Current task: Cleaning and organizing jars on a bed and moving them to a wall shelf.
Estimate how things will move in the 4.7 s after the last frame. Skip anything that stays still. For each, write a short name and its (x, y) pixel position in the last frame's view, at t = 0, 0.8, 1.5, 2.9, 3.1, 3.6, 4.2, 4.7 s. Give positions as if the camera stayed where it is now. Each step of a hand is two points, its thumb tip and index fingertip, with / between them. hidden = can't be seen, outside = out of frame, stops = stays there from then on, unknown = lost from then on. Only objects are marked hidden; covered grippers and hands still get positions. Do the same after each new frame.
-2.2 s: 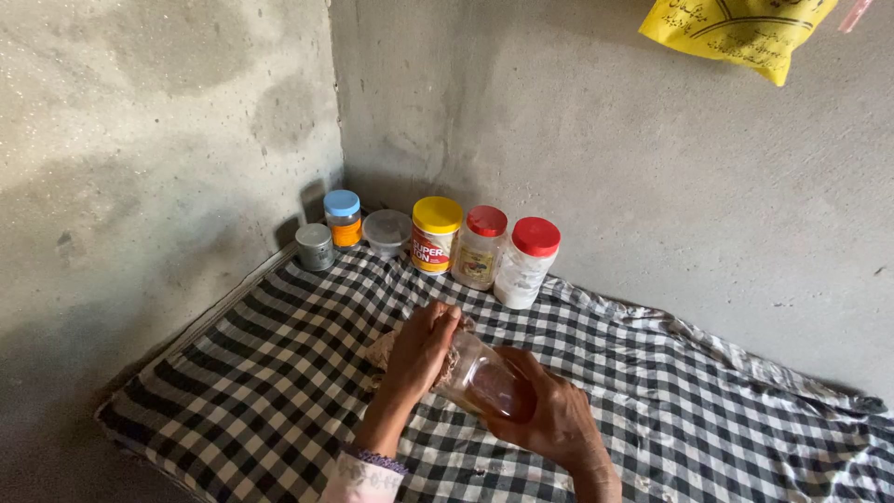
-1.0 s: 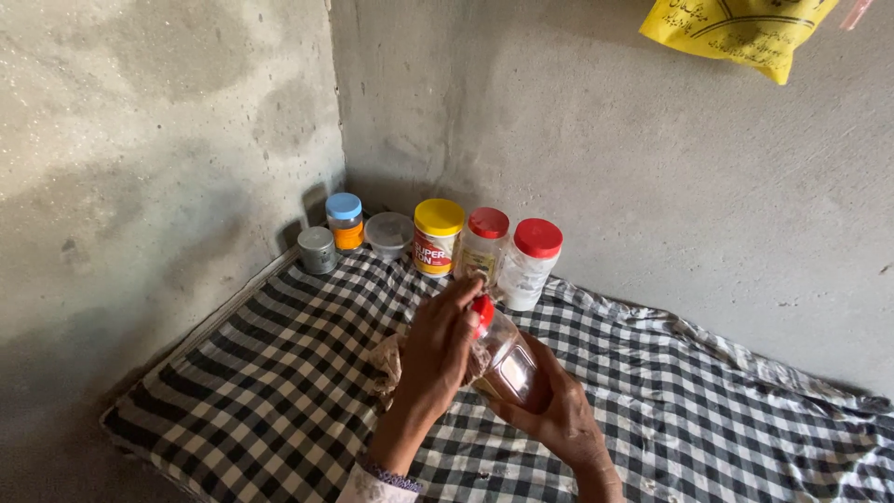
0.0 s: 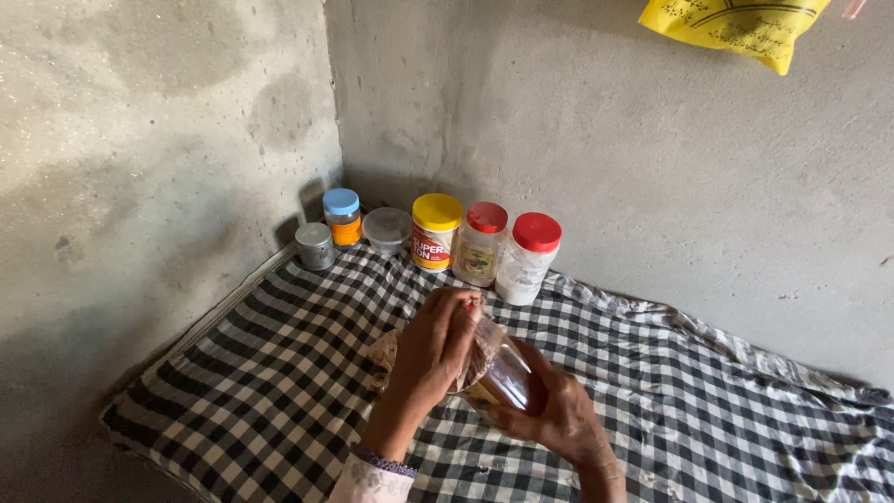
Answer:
clear red-lidded jar of orange-red spice: (499, 369) (493, 338) (515, 320) (514, 336) (492, 340) (437, 310) (450, 315) (479, 338)
brown striped wiping rag: (476, 349) (479, 338) (493, 351) hidden hidden (510, 347) (515, 341) (529, 323)
left hand: (468, 307)/(476, 299) (434, 318)/(457, 315) (503, 333)/(484, 314) (482, 337)/(483, 311) (481, 339)/(479, 311) (409, 311)/(422, 298) (458, 320)/(432, 297) (500, 353)/(467, 319)
right hand: (488, 409)/(512, 337) (509, 387)/(524, 339) (498, 384)/(539, 317) (529, 364)/(520, 341) (523, 357)/(530, 342) (529, 350)/(534, 332) (514, 348)/(524, 326) (509, 354)/(512, 337)

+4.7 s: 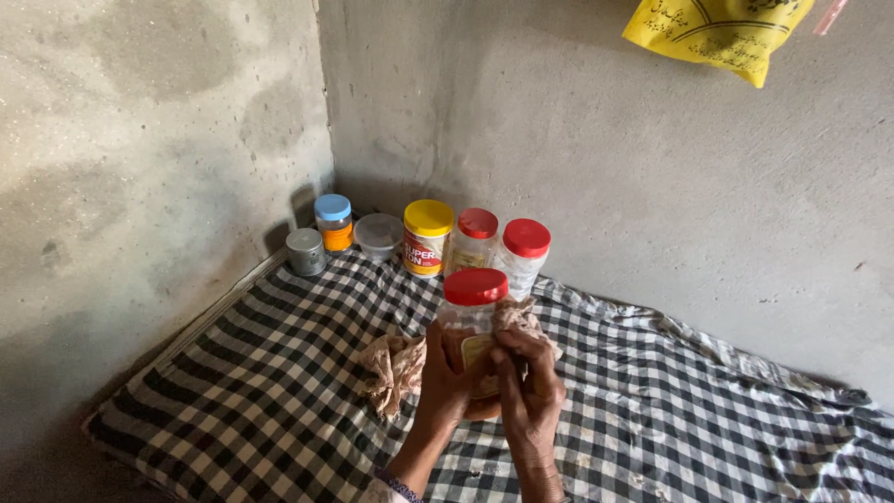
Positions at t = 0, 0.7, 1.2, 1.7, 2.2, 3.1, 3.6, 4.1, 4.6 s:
clear red-lidded jar of orange-red spice: (472, 340) (508, 376) (494, 370) (472, 345) (458, 339) (401, 316) (294, 335) (128, 396) outside
brown striped wiping rag: (521, 324) (556, 351) (538, 393) (523, 429) (474, 405) (474, 405) (474, 405) (474, 405) hidden
left hand: (493, 354)/(461, 320) (507, 388)/(489, 334) (488, 371)/(481, 339) (470, 347)/(450, 319) (453, 337)/(435, 312) (404, 358)/(378, 310) (295, 382)/(262, 331) (146, 451)/(88, 399) outside
right hand: (501, 355)/(504, 338) (565, 347)/(541, 324) (547, 349)/(509, 352) (525, 357)/(512, 355) (497, 349)/(494, 332) (436, 347)/(435, 318) (342, 367)/(343, 334) (174, 423)/(185, 382) outside

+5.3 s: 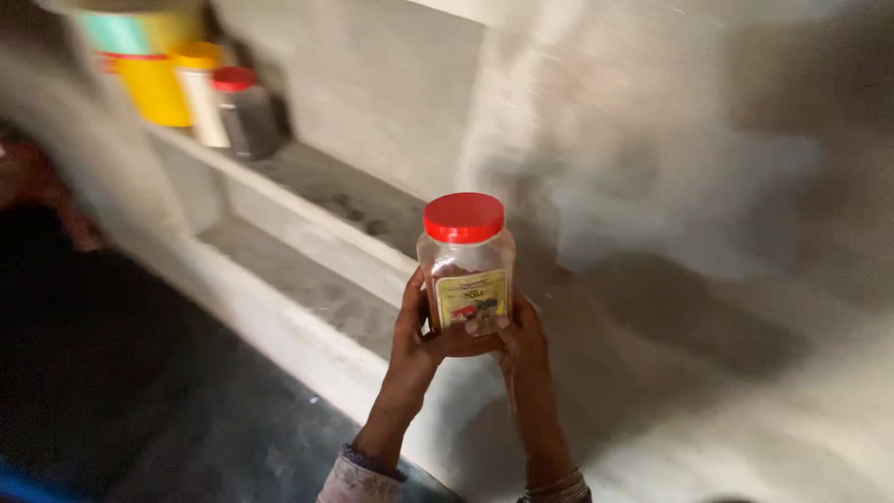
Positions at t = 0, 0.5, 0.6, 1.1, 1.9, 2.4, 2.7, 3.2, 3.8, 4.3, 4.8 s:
clear red-lidded jar of orange-red spice: (468, 275) (418, 244) (412, 238) (365, 169) (338, 131) (340, 130) (337, 122) (332, 117) stops
left hand: (467, 326)/(431, 263) (443, 285)/(380, 241) (439, 278)/(369, 238) (382, 204)/(337, 178) (343, 163)/(304, 135) (339, 162)/(297, 136) (333, 159)/(301, 137) (335, 159)/(297, 135) stops
right hand: (501, 312)/(495, 286) (466, 268)/(444, 250) (461, 261)/(439, 242) (406, 191)/(390, 178) (364, 149)/(359, 145) (362, 150)/(364, 143) (359, 143)/(366, 142) (348, 138)/(352, 136) stops

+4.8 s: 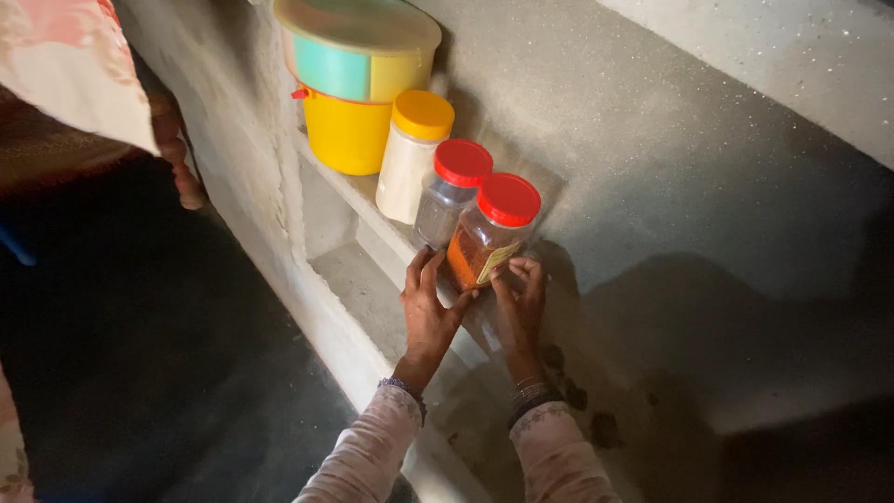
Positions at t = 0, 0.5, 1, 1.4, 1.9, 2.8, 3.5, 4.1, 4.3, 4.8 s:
left hand: (476, 294)/(441, 252) (465, 287)/(426, 238) (473, 286)/(445, 237) (454, 256)/(438, 199) (476, 243)/(466, 188) (428, 232)/(418, 180) (444, 237)/(428, 189) (497, 245)/(488, 193) (507, 252)/(494, 201) (572, 321)/(582, 271)
right hand: (495, 270)/(512, 260) (514, 270)/(559, 241) (486, 282)/(529, 250) (478, 260)/(529, 207) (481, 246)/(498, 201) (452, 236)/(455, 187) (461, 234)/(472, 180) (502, 243)/(529, 197) (511, 251)/(543, 207) (593, 334)/(635, 286)

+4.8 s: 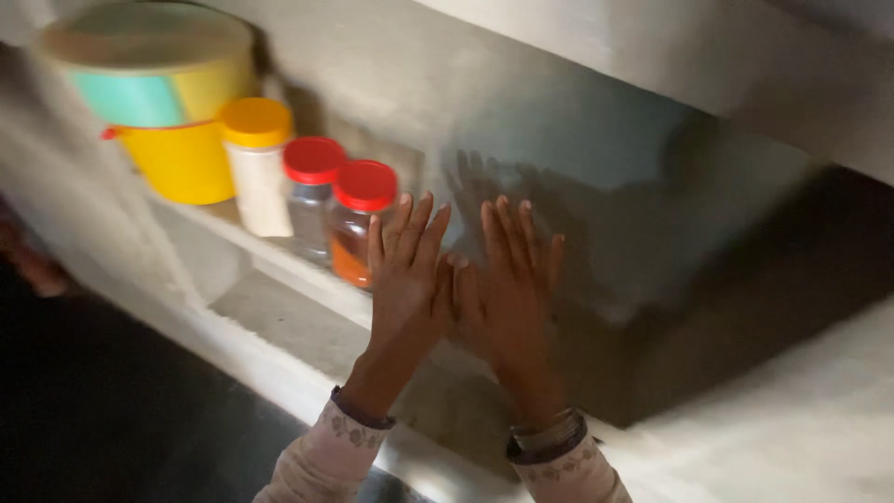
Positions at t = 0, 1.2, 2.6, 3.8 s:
left hand: (449, 256)/(443, 208) outside unknown
right hand: (466, 261)/(491, 208) outside unknown

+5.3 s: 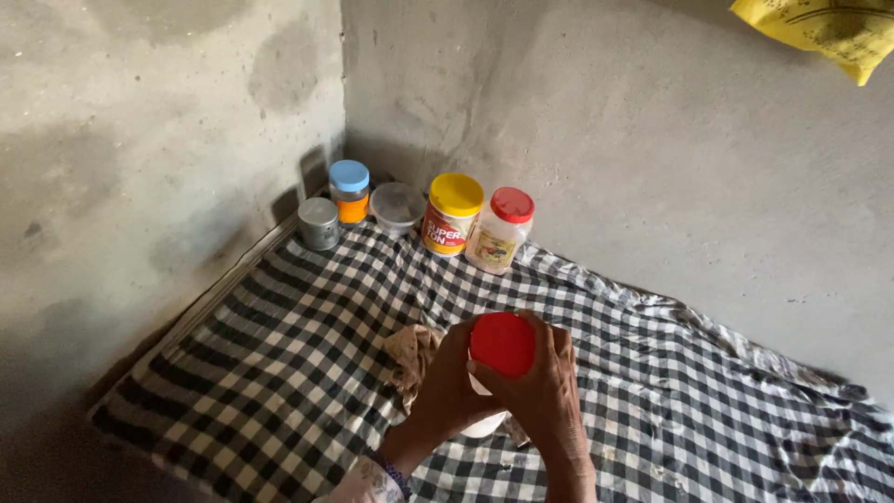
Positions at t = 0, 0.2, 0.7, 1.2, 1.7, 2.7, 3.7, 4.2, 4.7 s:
red-lidded jar of white powder: (496, 370) (502, 380) (509, 380) (509, 388) (505, 386) (502, 389) (497, 388) (505, 390) (506, 389)
left hand: (524, 400)/(488, 318) (531, 407)/(487, 327) (539, 395)/(491, 332) (539, 404)/(498, 336) (533, 409)/(496, 332) (532, 416)/(498, 332) (531, 411)/(495, 333) (527, 415)/(496, 332) (528, 421)/(485, 320)
right hand: (470, 373)/(524, 311) (476, 379)/(529, 323) (468, 377)/(531, 323) (478, 379)/(516, 324) (501, 359)/(530, 312) (513, 345)/(513, 308) (488, 376)/(494, 323) (490, 359)/(511, 330) (490, 388)/(511, 305)

